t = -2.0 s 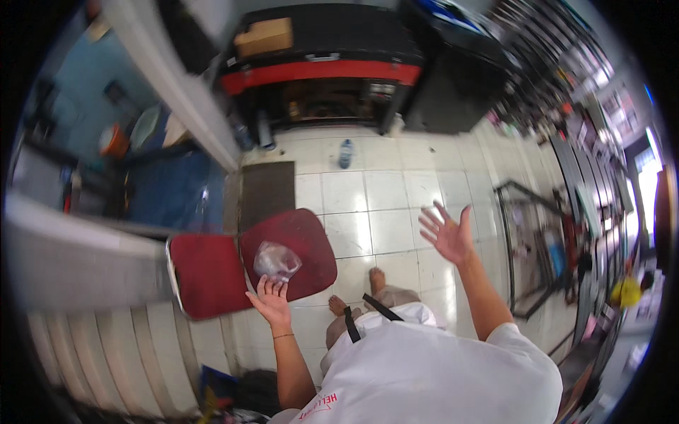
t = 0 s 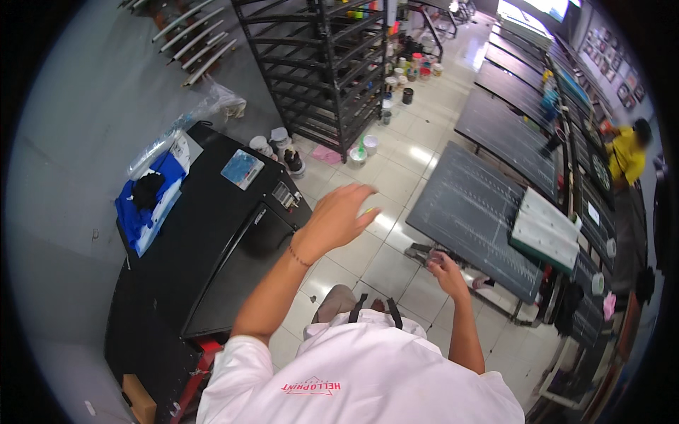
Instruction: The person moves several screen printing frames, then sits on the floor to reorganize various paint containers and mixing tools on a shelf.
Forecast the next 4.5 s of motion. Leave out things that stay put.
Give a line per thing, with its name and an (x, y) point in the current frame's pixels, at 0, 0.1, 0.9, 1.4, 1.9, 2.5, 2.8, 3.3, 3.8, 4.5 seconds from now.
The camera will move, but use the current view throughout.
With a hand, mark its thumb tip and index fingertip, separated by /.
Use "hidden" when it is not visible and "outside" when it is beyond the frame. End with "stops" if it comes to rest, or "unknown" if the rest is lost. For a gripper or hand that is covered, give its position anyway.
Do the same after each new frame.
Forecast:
left hand: (373, 214)/(369, 194) (391, 172)/(387, 155) (445, 33)/(446, 33) (372, 98)/(370, 98) (356, 139)/(352, 145) (395, 88)/(393, 94) (386, 89)/(384, 94) (392, 73)/(390, 77) (421, 75)/(420, 79) (432, 88)/(432, 91)
right hand: (430, 266)/(429, 257) (423, 232)/(422, 225) (411, 150)/(411, 151) (449, 109)/(450, 114) (466, 105)/(466, 110) (461, 75)/(461, 81) (456, 73)/(456, 78) (460, 69)/(461, 75) (458, 107)/(463, 115) (471, 120)/(472, 124)

